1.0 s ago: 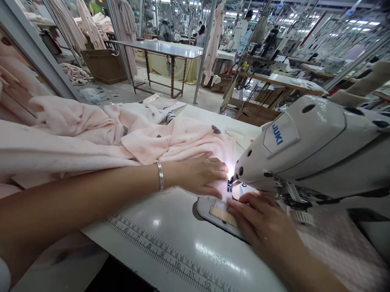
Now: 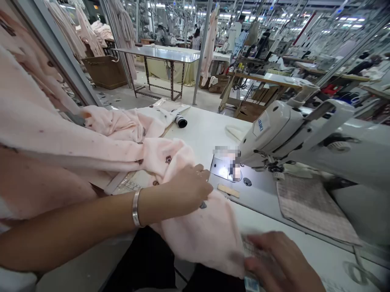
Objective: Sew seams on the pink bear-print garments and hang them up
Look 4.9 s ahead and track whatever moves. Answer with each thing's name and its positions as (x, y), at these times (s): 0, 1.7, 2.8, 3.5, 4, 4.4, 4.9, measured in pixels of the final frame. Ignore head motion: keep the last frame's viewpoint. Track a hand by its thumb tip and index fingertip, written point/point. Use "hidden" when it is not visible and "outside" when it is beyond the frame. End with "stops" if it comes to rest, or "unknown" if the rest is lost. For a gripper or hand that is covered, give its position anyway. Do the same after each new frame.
pink bear-print garment: (165, 166) (166, 162) (178, 161) (183, 155) (182, 150) (187, 144) (187, 146)
left hand: (201, 193)/(201, 195) (217, 169)/(220, 174) (232, 196)/(232, 183) (230, 171)/(225, 173) (228, 164)/(230, 159) (232, 166)/(229, 162) (230, 187)/(221, 188)

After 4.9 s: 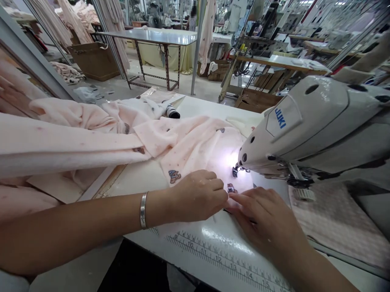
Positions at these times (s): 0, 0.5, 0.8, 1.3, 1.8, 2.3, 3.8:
pink bear-print garment: (177, 146) (175, 144) (179, 138) (180, 140) (178, 140) (179, 141) (166, 157)
left hand: (231, 201)/(219, 200) (228, 188)/(227, 181) (230, 185)/(230, 180) (230, 185)/(228, 184) (228, 186)/(228, 190) (229, 188)/(227, 193) (229, 204)/(229, 206)
right hand: (236, 206)/(232, 199) (235, 201)/(228, 193) (239, 199)/(232, 191) (238, 203)/(232, 196) (239, 204)/(231, 194) (264, 181)/(251, 181) (238, 213)/(230, 207)

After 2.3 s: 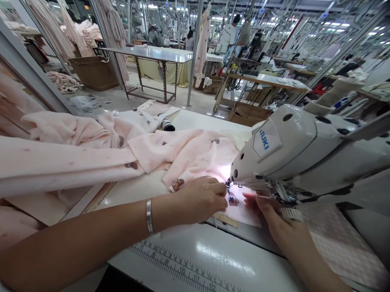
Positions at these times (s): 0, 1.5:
pink bear-print garment: (174, 154) (159, 172)
left hand: (223, 204)/(221, 209) (223, 223)/(222, 224)
right hand: (256, 197)/(245, 196) (232, 233)/(223, 225)

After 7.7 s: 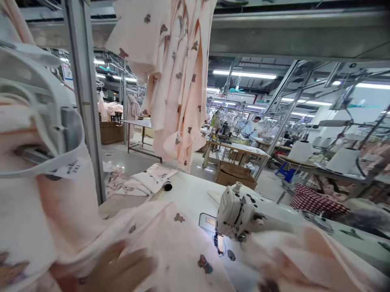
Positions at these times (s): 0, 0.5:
pink bear-print garment: (113, 253) (154, 254)
small rounded pink fabric piece: (220, 235) outside

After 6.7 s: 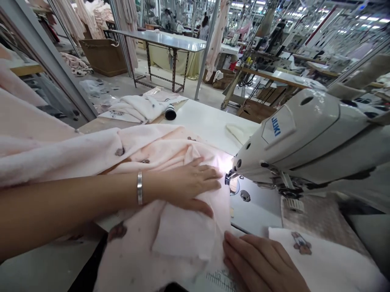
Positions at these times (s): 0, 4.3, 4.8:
pink bear-print garment: (161, 174) (149, 179) (161, 178)
left hand: (213, 216)/(221, 191) (220, 187)/(216, 183) (225, 220)/(230, 195)

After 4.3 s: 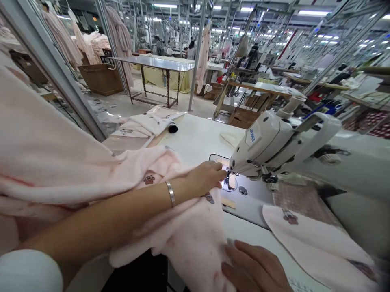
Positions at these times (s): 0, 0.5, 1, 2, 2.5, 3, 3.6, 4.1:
pink bear-print garment: (161, 187) (173, 183) (174, 186) (171, 188) (174, 155) (163, 174) (146, 185) (145, 185)
left hand: (222, 187)/(218, 185) (229, 211)/(231, 192) (228, 210)/(224, 204) (229, 255)/(234, 224) (220, 187)/(224, 173) (221, 228)/(221, 204) (214, 220)/(202, 205) (201, 239)/(207, 233)

